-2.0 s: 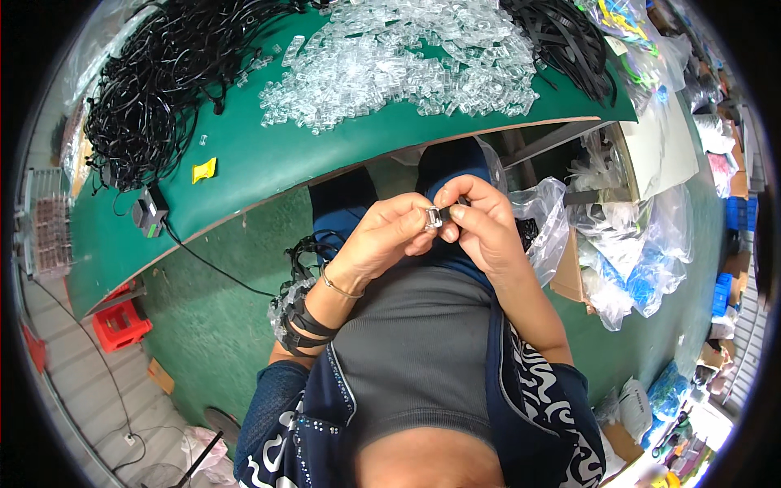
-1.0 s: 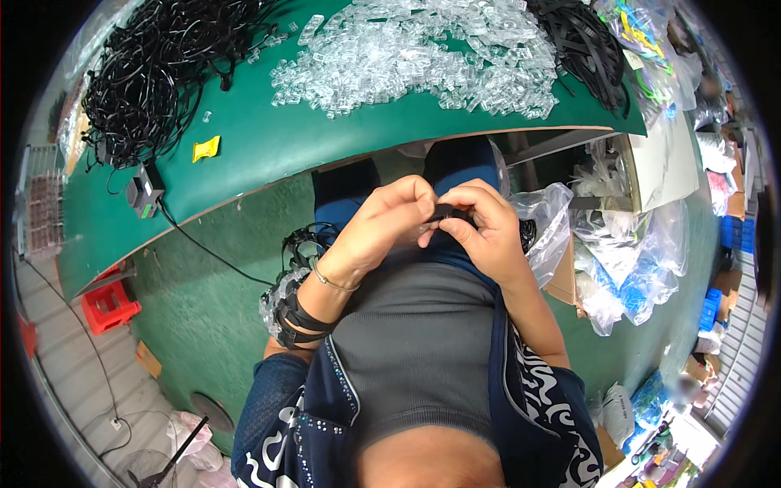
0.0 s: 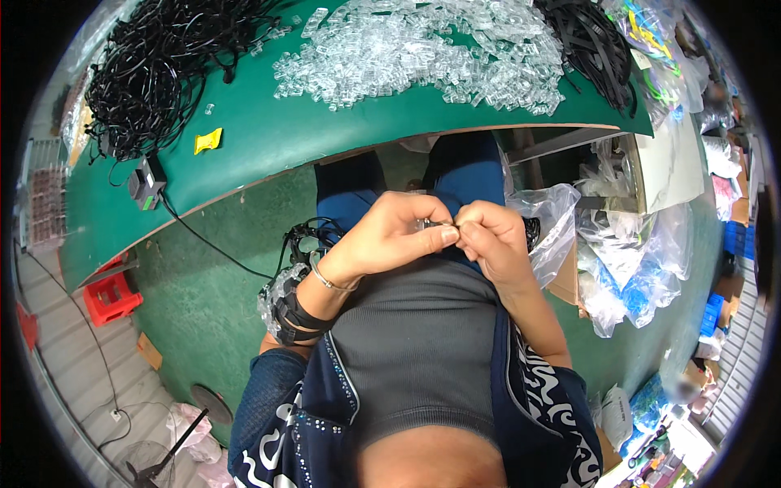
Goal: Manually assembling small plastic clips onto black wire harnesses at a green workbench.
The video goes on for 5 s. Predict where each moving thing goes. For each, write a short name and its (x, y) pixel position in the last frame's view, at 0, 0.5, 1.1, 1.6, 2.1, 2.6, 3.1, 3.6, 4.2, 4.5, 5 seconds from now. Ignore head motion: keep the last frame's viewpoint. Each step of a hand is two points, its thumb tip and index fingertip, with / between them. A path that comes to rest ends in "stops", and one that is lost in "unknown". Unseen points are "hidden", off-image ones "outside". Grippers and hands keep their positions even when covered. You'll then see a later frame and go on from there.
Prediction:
black harness with flat strap: (456, 227) (465, 220) (463, 200) (440, 183) (198, 213) hidden hidden hidden hidden hidden hidden
clear plastic buckle: hidden hidden (438, 207) (414, 194) (189, 346) hidden hidden hidden hidden hidden hidden
thin black looped harness: hidden hidden hidden hidden hidden hidden outside (415, 19) (426, 38) (384, 61) (476, 181)
thin black looped harness: hidden hidden hidden hidden hidden hidden outside outside outside (455, 8) (453, 17)
left hand: (454, 234)/(447, 230) (451, 221)/(456, 225) (432, 208)/(442, 221) (402, 191)/(421, 205) (192, 325)/(161, 344) (405, 222)/(443, 203) (405, 171)/(430, 173) (422, 108)/(424, 81) (386, 55)/(383, 38) (320, 68)/(296, 41) (445, 156)/(464, 155)
right hand: (460, 225)/(459, 238) (450, 227)/(454, 202) (451, 216)/(454, 188) (431, 205)/(426, 176) (407, 0)/outside outside (436, 10)/(423, 4) (480, 49)/(478, 14) (502, 49)/(505, 18) (472, 33)/outside outside

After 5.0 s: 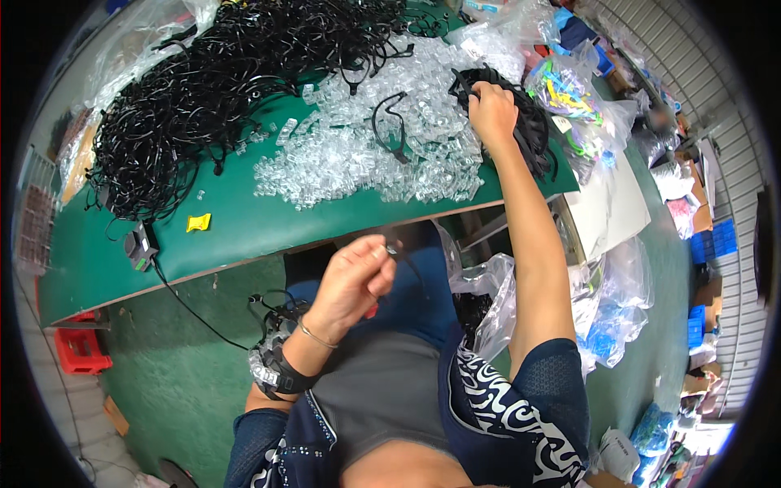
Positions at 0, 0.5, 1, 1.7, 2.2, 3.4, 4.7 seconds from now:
thin black looped harness: (405, 262) (399, 274) (386, 248) (401, 260) (410, 271) (417, 311) (418, 274)
flat black strap: hidden (483, 69) (415, 260) (414, 285) (418, 291) (423, 307) (443, 243)
left hand: (380, 246)/(396, 243) (380, 260)/(393, 256) (375, 245)/(385, 230) (397, 276)/(407, 256) (407, 286)/(414, 265) (413, 314)/(417, 309) (407, 262)/(404, 251)
right hand: (473, 96)/(477, 88) (477, 73)/(482, 69) (429, 273)/(423, 262) (415, 283)/(408, 278) (422, 283)/(416, 283) (431, 302)/(429, 297) (441, 253)/(436, 257)

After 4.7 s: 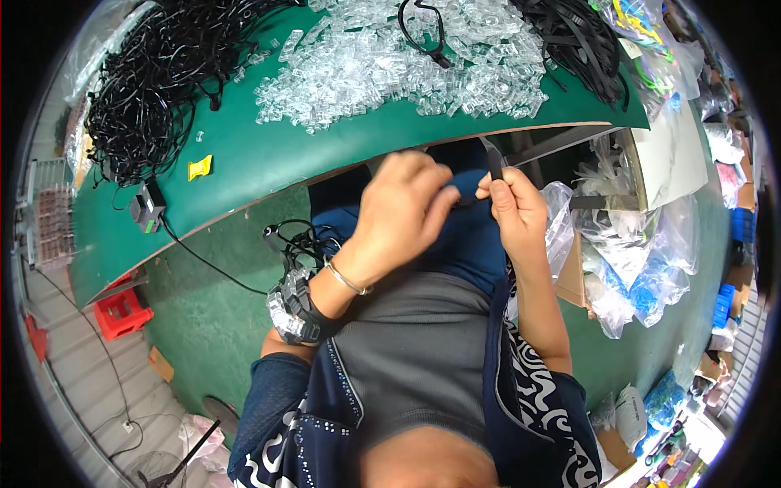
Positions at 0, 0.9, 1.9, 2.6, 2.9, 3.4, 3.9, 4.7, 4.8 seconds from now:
thin black looped harness: (464, 205) hidden hidden hidden hidden hidden (425, 204) (432, 215) (432, 214)
flat black strap: (495, 167) (458, 171) (461, 179) (448, 187) (454, 177) (461, 205) (434, 156) (444, 139) (449, 137)
small clear plastic clip: hidden (423, 142) (438, 170) (447, 171) (450, 171) (449, 197) hidden hidden hidden
left hand: (450, 191)/(446, 177) (421, 149)/(414, 141) (437, 187)/(435, 164) (426, 181)/(434, 167) (428, 170)/(430, 152) (436, 180)/(427, 202) (298, 41)/(291, 36) (309, 51)/(322, 53) (329, 68)/(344, 73)
right hand: (493, 181)/(486, 185) (468, 181)/(466, 182) (468, 189)/(473, 194) (453, 196)/(455, 204) (457, 184)/(459, 190) (439, 200)/(452, 186) (450, 172)/(450, 161) (462, 152)/(457, 140) (462, 150)/(455, 138)

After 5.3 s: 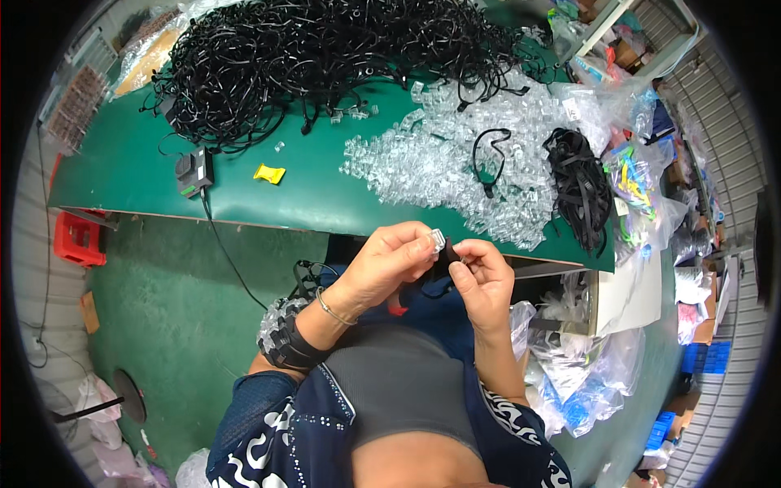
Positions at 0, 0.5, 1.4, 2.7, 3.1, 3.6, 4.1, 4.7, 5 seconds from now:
thin black looped harness: (436, 285) (430, 301) hidden hidden hidden hidden hidden hidden hidden
flat black strap: (450, 254) (442, 272) (437, 276) (444, 264) (438, 286) (437, 282) (436, 287) (442, 278) hidden
clear plastic buckle: (437, 240) (430, 261) (429, 274) hidden (433, 297) (426, 282) (424, 287) hidden hidden
left hand: (428, 238)/(432, 254) (417, 255)/(423, 274) (417, 268)/(424, 281) (434, 277)/(437, 274) (434, 285)/(433, 293) (416, 279)/(411, 284) (414, 287)/(413, 287) (429, 285)/(430, 275) (434, 293)/(429, 286)
right hand: (456, 264)/(460, 245) (453, 276)/(448, 264) (444, 268)/(434, 266) (438, 281)/(445, 263) (439, 295)/(445, 280) (422, 293)/(426, 274) (420, 298)/(425, 277) (443, 282)/(449, 275) (444, 286)/(445, 297)

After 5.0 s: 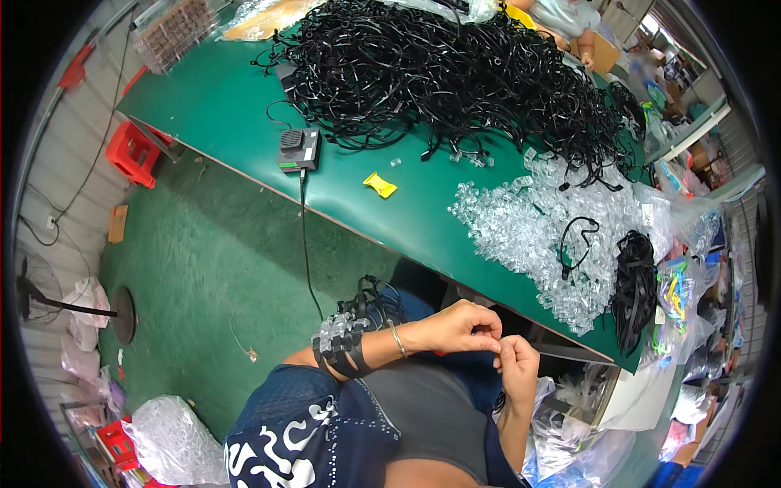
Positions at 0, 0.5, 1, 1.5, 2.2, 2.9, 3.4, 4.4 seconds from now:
flat black strap: hidden hidden hidden (508, 346) (511, 349) (485, 292) (481, 332) (477, 359)
small clear plastic clip: hidden hidden hidden (504, 344) (504, 346) (467, 255) (472, 309) hidden
clear plastic buckle: hidden hidden hidden (496, 343) (491, 341) (455, 249) (468, 289) (495, 325)
left hand: (496, 346)/(493, 338) (499, 361)/(482, 371) (500, 336)/(485, 352) (497, 337)/(492, 349) (488, 335)/(486, 341) (442, 242)/(449, 244) (476, 263)/(485, 269) (508, 336)/(517, 340)
right hand: (503, 341)/(499, 351) (507, 353)/(499, 364) (488, 350)/(499, 333) (495, 351)/(507, 335) (498, 353)/(508, 338) (503, 356)/(508, 350) (491, 373)/(512, 378) (617, 302)/(623, 295)

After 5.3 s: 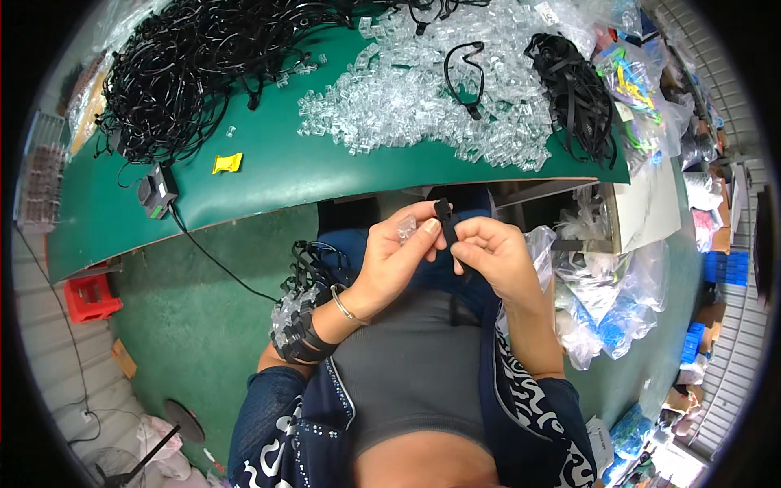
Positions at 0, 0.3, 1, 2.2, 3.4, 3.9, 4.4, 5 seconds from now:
thin black looped harness: (442, 210) (446, 226) (377, 228) (462, 256) (460, 241) hidden hidden hidden
clear plastic buckle: (408, 228) (413, 244) (426, 265) (424, 250) hidden (416, 174) (421, 195) (429, 204)
flat black strap: (453, 238) (466, 279) (457, 283) (461, 262) (488, 204) (470, 199) (473, 215) (471, 216)
small clear plastic clip: hidden hidden hidden hidden hidden (457, 182) (465, 208) hidden
left hand: (432, 223)/(444, 207) (435, 239)/(445, 221) (444, 256)/(449, 237) (450, 261)/(451, 260) (446, 169)/(449, 163) (451, 182)/(452, 174) (456, 203)/(455, 204) (448, 210)/(455, 204)
right hand: (455, 247)/(450, 237) (461, 237)/(451, 240) (466, 243)/(456, 244) (531, 208)/(518, 221) (492, 215)/(486, 220) (483, 209)/(480, 210) (473, 219)/(478, 221) (479, 231)/(486, 225)

